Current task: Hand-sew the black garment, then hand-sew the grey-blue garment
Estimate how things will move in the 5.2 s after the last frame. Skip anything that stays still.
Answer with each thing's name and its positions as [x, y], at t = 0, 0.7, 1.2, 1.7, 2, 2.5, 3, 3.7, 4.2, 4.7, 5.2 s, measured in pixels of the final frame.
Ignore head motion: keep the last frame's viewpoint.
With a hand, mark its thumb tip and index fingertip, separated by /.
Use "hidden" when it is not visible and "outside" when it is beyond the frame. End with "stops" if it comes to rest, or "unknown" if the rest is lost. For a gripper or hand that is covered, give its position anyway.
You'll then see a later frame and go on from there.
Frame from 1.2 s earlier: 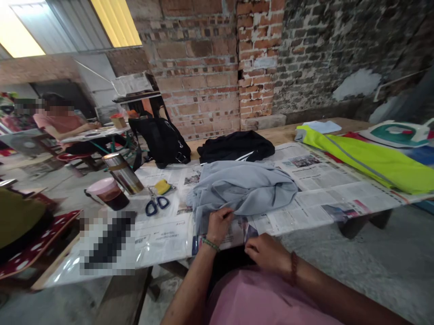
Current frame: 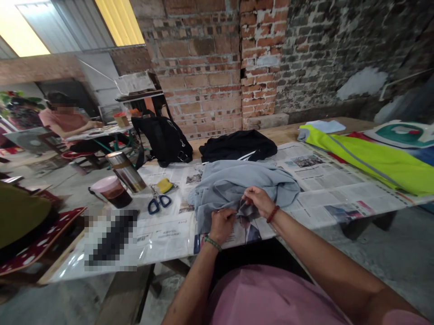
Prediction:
sewing needle with thread: [244, 192] [254, 153] [254, 144] [260, 183] [265, 184] [253, 207] [254, 208] hidden hidden hidden [250, 219]
left hand: [234, 216]/[239, 214] [234, 216]/[239, 213] [236, 214]/[240, 214] [235, 215]/[238, 215] [238, 218]/[243, 213] [246, 217]/[251, 213] [247, 216]/[250, 217] [245, 216]/[249, 217] [245, 215]/[248, 217] [243, 214]/[247, 214] [243, 215]/[247, 219]
right hand: [244, 193]/[245, 195] [244, 157]/[244, 157] [252, 146]/[251, 147] [260, 185]/[258, 186] [266, 185]/[263, 185] [261, 210]/[252, 210] [261, 212]/[251, 211] [255, 205]/[245, 197] [250, 203]/[242, 192] [250, 205]/[241, 198] [256, 220]/[255, 220]

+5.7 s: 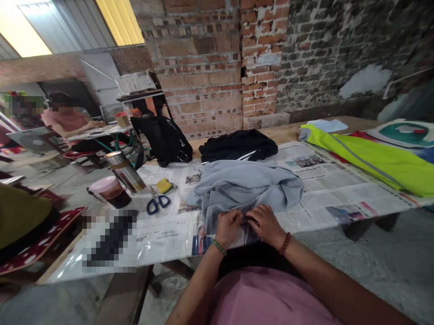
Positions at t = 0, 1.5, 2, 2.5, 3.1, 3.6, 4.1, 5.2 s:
sewing needle with thread: [245, 216] [267, 158] [278, 149] [296, 145] [276, 189] [245, 228] [242, 223] [246, 208]
left hand: [241, 215]/[245, 220] [239, 214]/[244, 213] [240, 216]/[244, 213] [237, 218]/[240, 221] [235, 220]/[240, 216] [236, 217]/[239, 219] [236, 218]/[240, 219] [234, 221]/[241, 216]
right hand: [248, 219]/[246, 218] [265, 161]/[265, 162] [277, 150]/[276, 152] [293, 147]/[292, 148] [278, 196]/[274, 194] [248, 232]/[246, 238] [245, 226]/[243, 231] [249, 210]/[247, 211]

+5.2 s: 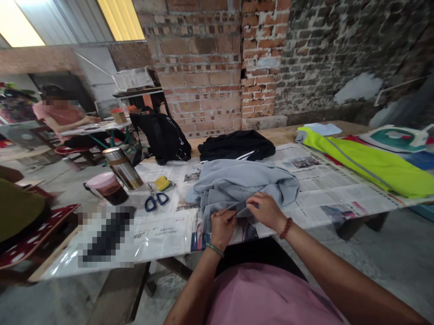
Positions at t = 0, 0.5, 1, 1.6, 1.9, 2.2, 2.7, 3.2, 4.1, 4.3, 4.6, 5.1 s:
sewing needle with thread: [245, 206] [237, 207] [243, 181] [254, 141] [251, 158] hidden hidden hidden [242, 215] [238, 216] [236, 216] [238, 210]
left hand: [233, 218]/[241, 214] [236, 217]/[240, 216] [235, 218]/[240, 217] [237, 217]/[240, 219] [231, 219]/[237, 214] [232, 220]/[237, 220] [235, 224]/[241, 223] [235, 224]/[241, 223] [235, 218]/[237, 221] stops
right hand: [248, 207]/[247, 209] [239, 208]/[237, 212] [241, 184]/[242, 186] [249, 143]/[251, 145] [250, 162]/[249, 162] [245, 201]/[240, 202] [247, 214]/[242, 217] [246, 213]/[234, 210] [249, 216]/[244, 216] [244, 222]/[239, 219] [239, 220]/[237, 220] [239, 212]/[237, 217]

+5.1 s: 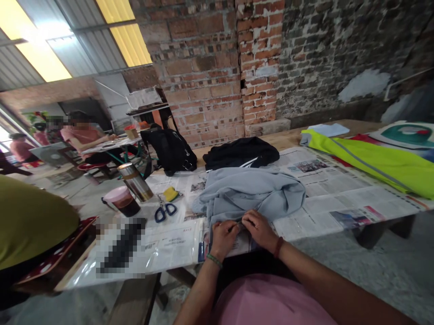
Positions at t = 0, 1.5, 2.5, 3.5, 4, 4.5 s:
sewing needle with thread: [242, 218] [261, 179] [247, 229] [242, 229] [241, 227] [239, 224]
right hand: [243, 220]/[242, 225] [258, 184]/[258, 184] [251, 232]/[250, 235] [245, 233]/[244, 240] [244, 231]/[242, 238] [241, 228]/[239, 233]

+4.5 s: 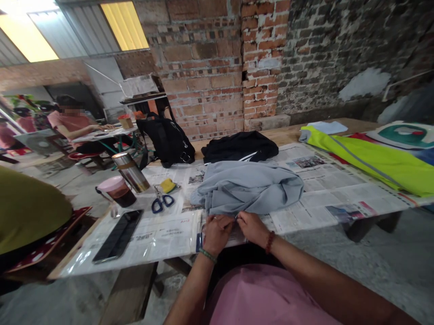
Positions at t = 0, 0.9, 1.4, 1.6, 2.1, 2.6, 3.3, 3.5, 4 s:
sewing needle with thread: [237, 217] [235, 216] [241, 207] [242, 202] [263, 163] [249, 183] hidden hidden hidden
right hand: [239, 220]/[237, 225] [237, 218]/[235, 221] [241, 205]/[241, 210] [243, 200]/[243, 204] [260, 162]/[262, 163] [249, 186]/[247, 186] [245, 224]/[241, 226] [247, 224]/[239, 225] [240, 215]/[230, 207]

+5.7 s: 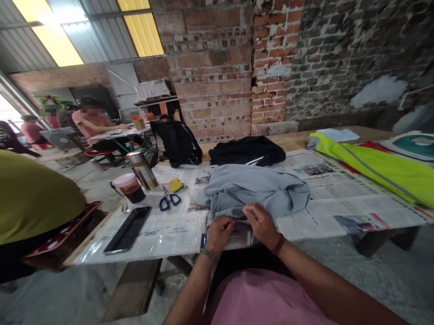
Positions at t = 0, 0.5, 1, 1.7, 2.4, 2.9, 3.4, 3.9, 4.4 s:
sewing needle with thread: [243, 209] [261, 174] [257, 194] [268, 200] [274, 199] [244, 228] [243, 226] [243, 221] hidden
left hand: [233, 222]/[234, 231] [234, 221]/[236, 228] [234, 223]/[237, 226] [230, 237]/[240, 229] [234, 226]/[238, 226] [232, 224]/[235, 224] [234, 225]/[238, 225] [237, 231]/[239, 224] [236, 226]/[240, 223]
right hand: [245, 213]/[242, 215] [261, 175]/[262, 176] [258, 196]/[256, 196] [267, 201]/[266, 204] [275, 199]/[273, 199] [247, 233]/[243, 236] [246, 230]/[242, 233] [245, 225]/[240, 227] [251, 211]/[248, 211]

